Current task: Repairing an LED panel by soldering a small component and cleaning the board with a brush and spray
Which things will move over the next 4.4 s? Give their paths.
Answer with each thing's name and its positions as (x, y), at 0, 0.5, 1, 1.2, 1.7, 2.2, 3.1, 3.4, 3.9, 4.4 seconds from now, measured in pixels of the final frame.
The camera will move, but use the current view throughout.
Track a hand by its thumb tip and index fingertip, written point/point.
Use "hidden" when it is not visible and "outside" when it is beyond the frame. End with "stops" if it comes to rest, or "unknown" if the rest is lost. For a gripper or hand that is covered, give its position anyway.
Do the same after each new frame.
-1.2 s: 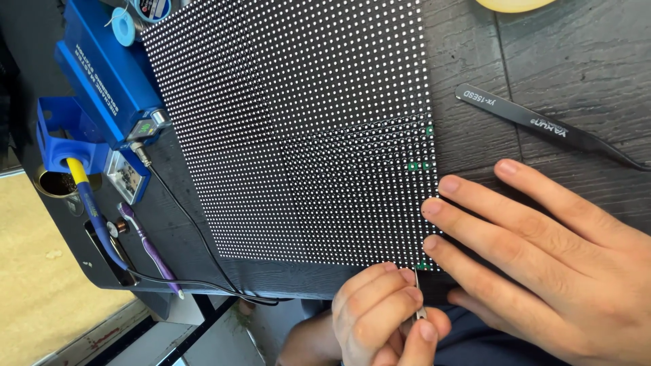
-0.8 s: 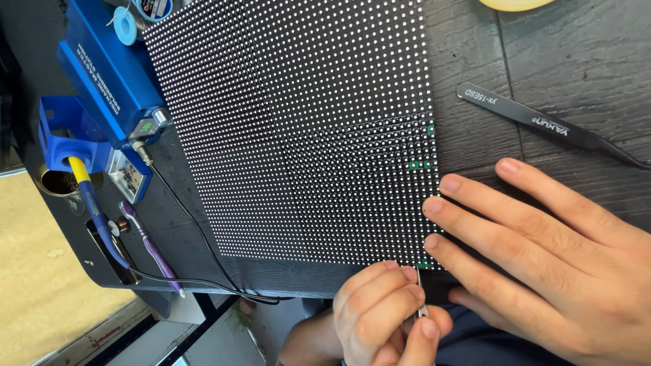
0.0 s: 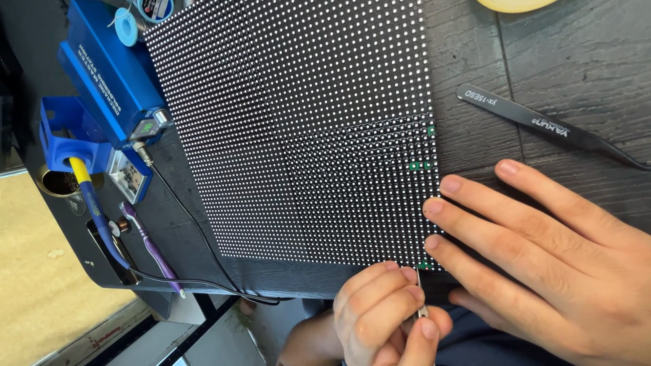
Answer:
silver metal tweezers: (422, 309) (422, 310) (424, 312) (424, 311) (424, 310) (369, 323) (356, 323) stops
left hand: (431, 314)/(415, 304) (433, 316)/(416, 303) (434, 314)/(418, 302) (435, 315)/(417, 302) (432, 314)/(417, 301) (408, 320)/(381, 306) (406, 300)/(382, 290) (407, 302)/(382, 293) (403, 302)/(378, 295) (409, 302)/(382, 294)
right hand: (452, 301)/(428, 239) (454, 301)/(430, 240) (455, 302)/(428, 239) (455, 303)/(428, 240) (456, 301)/(429, 240) (445, 292)/(429, 235) stops

